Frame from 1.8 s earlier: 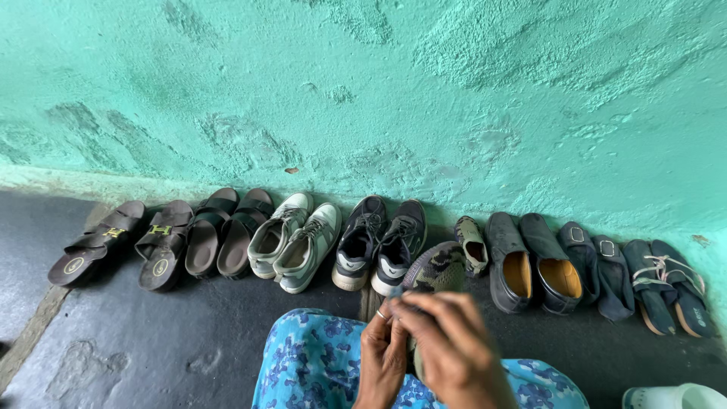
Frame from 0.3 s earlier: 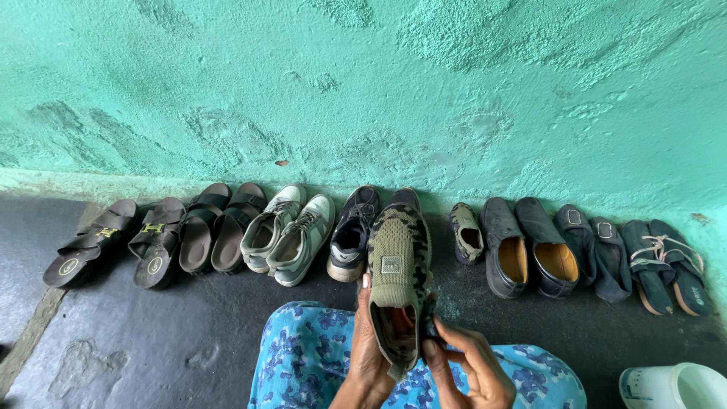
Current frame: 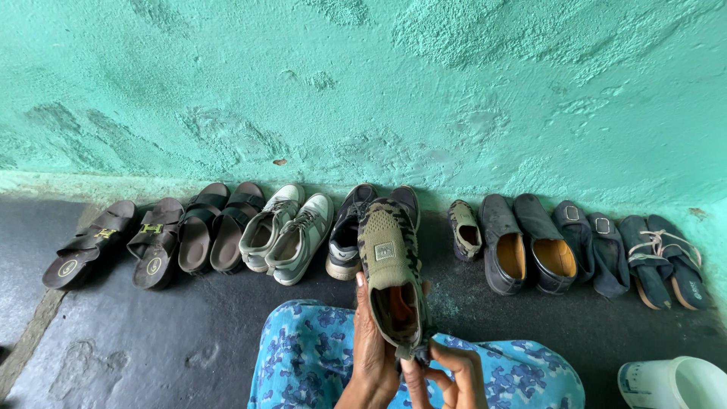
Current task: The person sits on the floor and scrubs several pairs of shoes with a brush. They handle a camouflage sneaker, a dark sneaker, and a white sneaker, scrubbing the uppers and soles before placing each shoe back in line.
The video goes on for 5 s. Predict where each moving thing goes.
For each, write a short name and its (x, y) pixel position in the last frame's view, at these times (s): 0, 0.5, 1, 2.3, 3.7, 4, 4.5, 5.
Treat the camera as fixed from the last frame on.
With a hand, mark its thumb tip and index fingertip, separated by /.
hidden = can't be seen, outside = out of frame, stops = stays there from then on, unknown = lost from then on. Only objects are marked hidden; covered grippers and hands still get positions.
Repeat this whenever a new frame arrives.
small camouflage slip-on sneaker: (393, 276) (401, 277) (440, 287) (438, 274) (425, 248) (426, 246) (422, 248) (429, 255)
small dark blue scrubbing cloth: (420, 354) (426, 357) (446, 266) (431, 214) (415, 299) (461, 293) (447, 309) (456, 280)
left hand: (358, 278)/(396, 269) (367, 278)/(394, 267) (405, 281)/(423, 262) (413, 260)/(420, 242) (400, 245)/(398, 223) (395, 246)/(409, 229) (391, 248)/(411, 241) (393, 252)/(426, 245)
right hand: (411, 360)/(427, 350) (424, 363)/(435, 349) (458, 284)/(457, 263) (437, 222)/(439, 207) (419, 316)/(421, 299) (469, 304)/(475, 292) (457, 318)/(457, 302) (452, 294)/(458, 276)

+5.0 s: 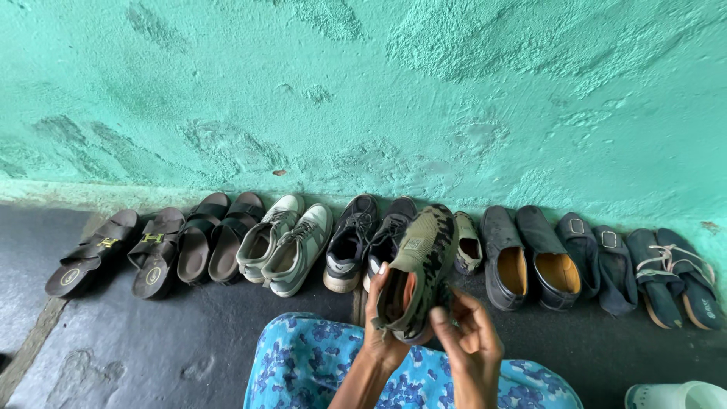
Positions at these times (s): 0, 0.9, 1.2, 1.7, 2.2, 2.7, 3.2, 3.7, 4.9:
small camouflage slip-on sneaker: (417, 273) (403, 293) (400, 291) (394, 285) (390, 293) (383, 300) (394, 304) stops
small dark blue scrubbing cloth: (444, 299) (405, 287) (388, 300) (383, 287) (406, 248) (386, 316) (403, 313) (406, 266) (390, 282)
left hand: (380, 270)/(416, 262) (391, 285)/(411, 288) (375, 284)/(395, 287) (372, 278)/(393, 276) (375, 297)/(390, 279) (362, 295)/(390, 276) (376, 298)/(407, 283) (375, 306)/(393, 294) (390, 312)/(399, 289)
right hand: (440, 313)/(447, 294) (419, 300)/(422, 286) (402, 314)/(404, 303) (399, 307)/(395, 292) (417, 258)/(418, 242) (397, 327)/(394, 310) (414, 322)/(412, 311) (419, 276)/(418, 262) (402, 292)/(396, 280)

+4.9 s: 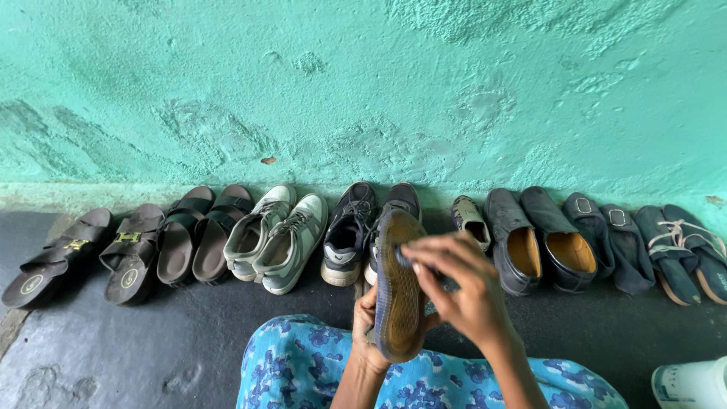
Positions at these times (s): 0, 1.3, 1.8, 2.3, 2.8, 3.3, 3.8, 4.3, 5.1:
small camouflage slip-on sneaker: (400, 285) (401, 289) (401, 295) (399, 288) (399, 289) (403, 303) (394, 291) (394, 284) (402, 292)
small dark blue scrubbing cloth: (403, 256) (375, 287) (383, 265) (416, 308) (392, 334) (438, 267) (399, 324) (417, 335) (463, 288)
left hand: (401, 292)/(409, 268) (385, 289)/(395, 284) (382, 287)/(403, 283) (378, 277)/(406, 264) (384, 297)/(404, 269) (396, 315)/(405, 298) (378, 290)/(407, 269) (377, 282)/(403, 271) (370, 285)/(405, 269)
right hand: (417, 266)/(410, 254) (392, 307)/(384, 295) (402, 281)/(393, 267) (419, 328)/(422, 303) (398, 357)/(396, 329) (441, 282)/(443, 258) (410, 356)/(405, 327) (418, 343)/(420, 323) (473, 292)/(471, 281)

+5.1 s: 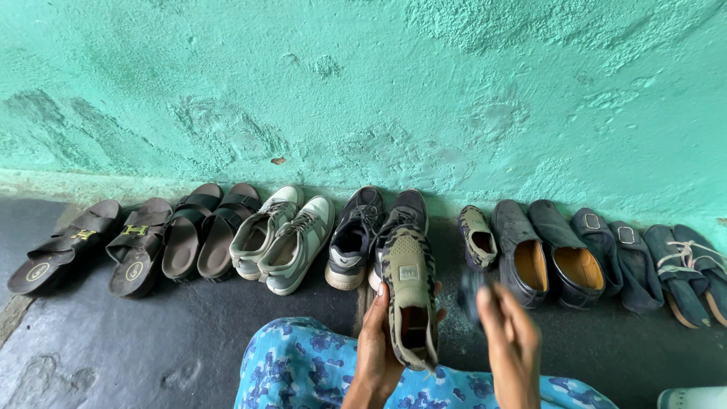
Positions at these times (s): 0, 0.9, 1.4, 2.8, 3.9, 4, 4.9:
small camouflage slip-on sneaker: (410, 295) (408, 283) (406, 269) (404, 321) (370, 318) (366, 312) (362, 297)
small dark blue scrubbing cloth: (471, 294) (428, 358) (386, 297) (421, 265) (387, 265) (381, 308) (379, 355)
left hand: (379, 286)/(414, 272) (369, 283)/(388, 266) (383, 293)/(388, 266) (367, 308)/(391, 287) (347, 319)/(369, 304) (342, 312)/(362, 301) (325, 309)/(323, 279)
right hand: (482, 299)/(479, 288) (419, 367)/(433, 357) (397, 322)/(393, 301) (436, 278)/(427, 259) (400, 284)/(392, 263) (396, 321)/(388, 300) (370, 383)/(363, 364)

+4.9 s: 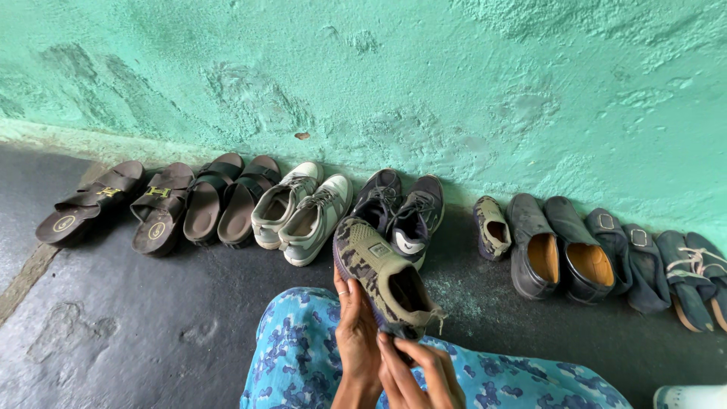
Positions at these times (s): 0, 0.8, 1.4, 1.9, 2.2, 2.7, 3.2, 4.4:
small camouflage slip-on sneaker: (384, 276) (394, 276) (413, 307) (415, 306) (403, 308) (379, 300) (399, 312) (416, 314)
small dark blue scrubbing cloth: (398, 333) (383, 318) (420, 221) (428, 289) (429, 239) (413, 349) (422, 242) (425, 232)
left hand: (348, 284)/(345, 256) (357, 291)/(365, 258) (373, 294)/(391, 268) (377, 295)/(399, 277) (361, 288)/(409, 280) (356, 293)/(384, 275) (361, 291)/(390, 270) (374, 288)/(398, 267)
right hand: (386, 360)/(382, 340) (390, 344)/(380, 317) (429, 234)/(427, 214) (451, 307)/(434, 293) (441, 261)/(438, 245) (418, 364)/(418, 347) (434, 259)/(432, 237) (439, 244)/(433, 224)

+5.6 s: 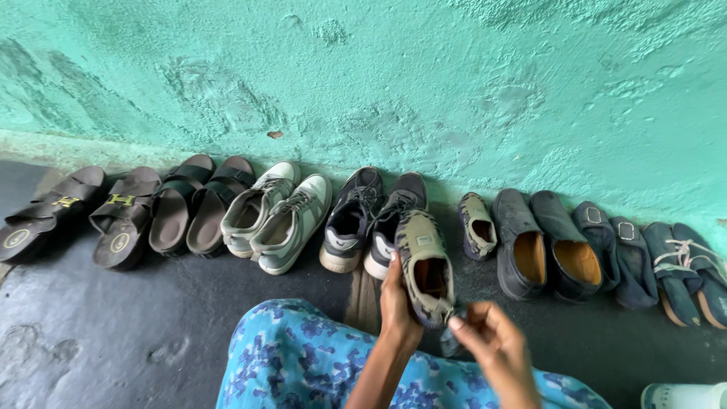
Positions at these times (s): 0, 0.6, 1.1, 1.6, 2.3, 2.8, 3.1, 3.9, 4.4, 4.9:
small camouflage slip-on sneaker: (426, 268) (436, 255) (435, 251) (429, 245) (429, 245) (429, 245) (429, 245) (429, 245) (429, 245) hidden
small camouflage slip-on sneaker: (477, 226) (469, 220) (478, 222) (421, 279) (393, 330) (399, 337) (496, 380) (413, 302) (385, 302) (381, 328)
small dark blue scrubbing cloth: (452, 335) (470, 256) (479, 269) (467, 321) (407, 249) (404, 272) (405, 275) (435, 277) (373, 305) (381, 241)
left hand: (392, 256)/(418, 250) (420, 240)/(420, 242) (421, 234)/(413, 234) (382, 264)/(407, 252) (383, 304)/(395, 267) (383, 309)/(394, 278) (420, 310)/(453, 307) (391, 298)/(417, 298) (365, 300)/(387, 294) (363, 306)/(396, 303)
right hand: (456, 322)/(458, 318) (467, 241)/(474, 240) (484, 252)/(486, 248) (480, 307)/(484, 296) (414, 284)/(409, 263) (414, 288)/(404, 271) (412, 281)/(410, 263) (445, 292)/(443, 271) (392, 321)/(374, 304) (394, 250)/(392, 229)

